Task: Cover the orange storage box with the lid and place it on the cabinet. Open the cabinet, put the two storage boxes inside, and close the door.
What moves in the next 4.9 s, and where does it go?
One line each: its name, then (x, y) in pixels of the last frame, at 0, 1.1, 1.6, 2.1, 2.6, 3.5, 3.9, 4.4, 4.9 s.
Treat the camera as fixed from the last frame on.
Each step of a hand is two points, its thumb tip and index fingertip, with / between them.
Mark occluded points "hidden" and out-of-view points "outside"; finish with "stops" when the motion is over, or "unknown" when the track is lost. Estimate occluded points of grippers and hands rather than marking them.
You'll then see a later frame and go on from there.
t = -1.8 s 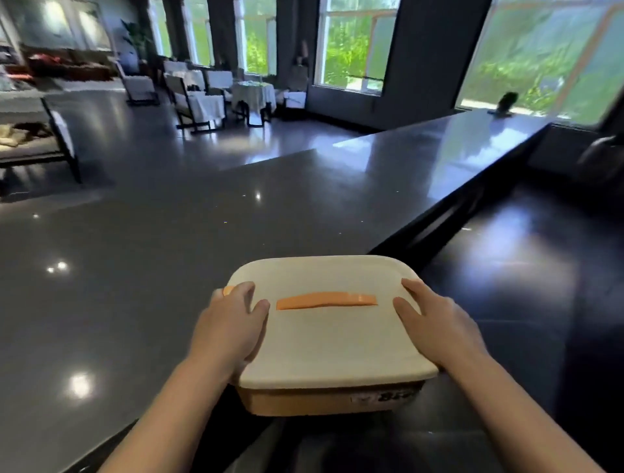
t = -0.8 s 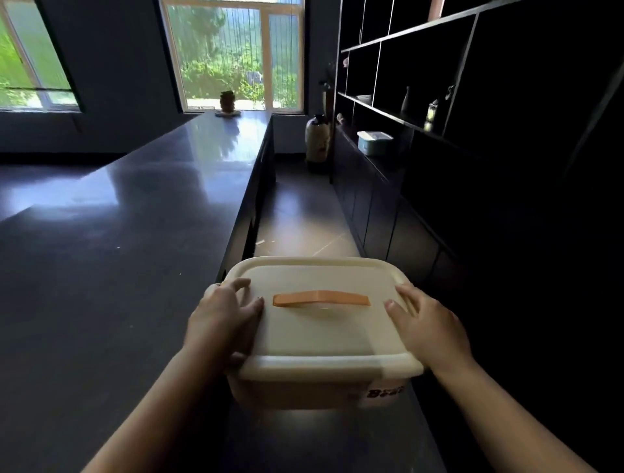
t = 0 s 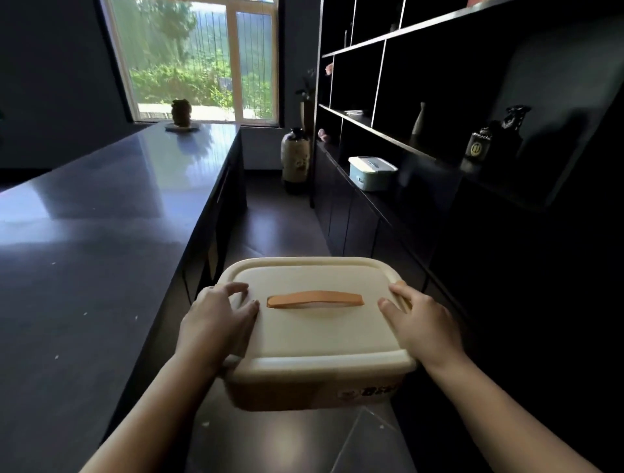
orange storage box with cream lid: (316, 330) (372, 200) (390, 202) (394, 193) stops
black cabinet door: hidden hidden (361, 239) (361, 239) (361, 239) (363, 236) (357, 231) (345, 238) (338, 256)
left hand: (257, 296)/(249, 281) (353, 174)/(354, 172) (381, 178)/(383, 177) (370, 179)/(376, 178) (365, 178)/(372, 173) (346, 194)/(355, 192) (330, 192)/(334, 188) (305, 200)/(308, 202) (296, 210)/(304, 215)
right hand: (379, 297)/(387, 281) (394, 185)/(403, 187) (391, 190)/(408, 196) (379, 186)/(391, 186) (378, 182)/(390, 184) (346, 195)/(356, 188) (331, 191)/(338, 192) (308, 200)/(312, 202) (297, 218)/(311, 219)

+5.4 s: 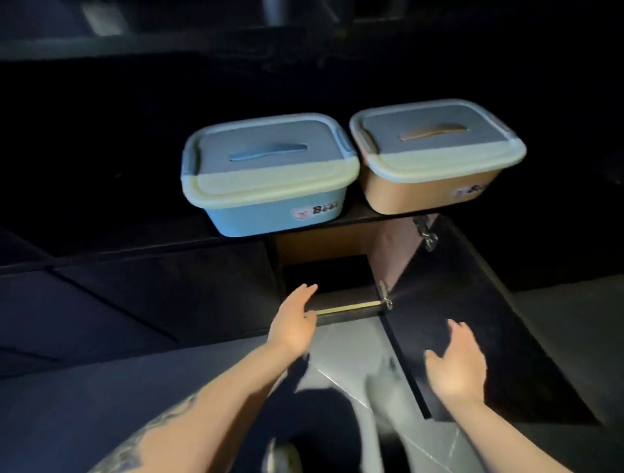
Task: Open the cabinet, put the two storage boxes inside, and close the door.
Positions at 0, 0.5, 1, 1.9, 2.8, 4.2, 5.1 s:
blue storage box with cream lid: (271, 173) (271, 173) (271, 173) (271, 173) (270, 170) (204, 325) (240, 302)
black cabinet door: (180, 297) (175, 283) (171, 294) (58, 403) (102, 332) stops
left hand: (310, 309)/(315, 280) (245, 269)/(241, 238) (246, 296)/(235, 275) outside (211, 158)/(198, 136) (146, 350)/(113, 336) (216, 313)/(198, 305)
right hand: (429, 355)/(449, 325) (264, 261)/(278, 237) (267, 275)/(263, 288) outside (321, 164)/(328, 140) (250, 312)/(268, 289) (259, 302)/(275, 288)

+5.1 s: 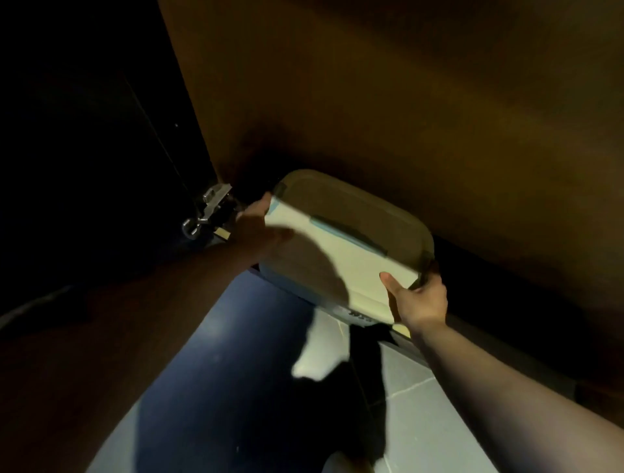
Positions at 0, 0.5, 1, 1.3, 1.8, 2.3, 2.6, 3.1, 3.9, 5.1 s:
orange storage box with cream lid: outside outside outside hidden hidden hidden hidden outside (500, 324) hidden
blue storage box with cream lid: (343, 246) (357, 226) stops
black cabinet door: (88, 146) (88, 146) (88, 146) (88, 146) (88, 146) (88, 146) (88, 146) (88, 146) hidden (3, 196)
left hand: (293, 236)/(268, 198) (342, 262)/(334, 210) unknown
right hand: (380, 273)/(417, 266) (425, 323)/(457, 258) unknown

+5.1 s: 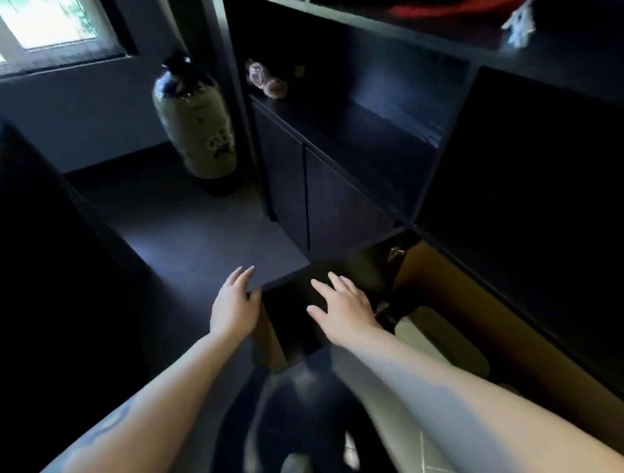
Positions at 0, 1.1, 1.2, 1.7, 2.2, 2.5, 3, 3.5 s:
black cabinet door: (327, 288) (433, 331) (447, 327) (463, 343) (396, 318) stops
left hand: (255, 288)/(252, 267) (480, 422)/(486, 400) (500, 418)/(503, 392) outside/(552, 439) outside outside outside (559, 462)/(576, 434)
right hand: (309, 302)/(313, 275) (500, 413)/(476, 372) (539, 415)/(508, 366) outside outside outside outside outside

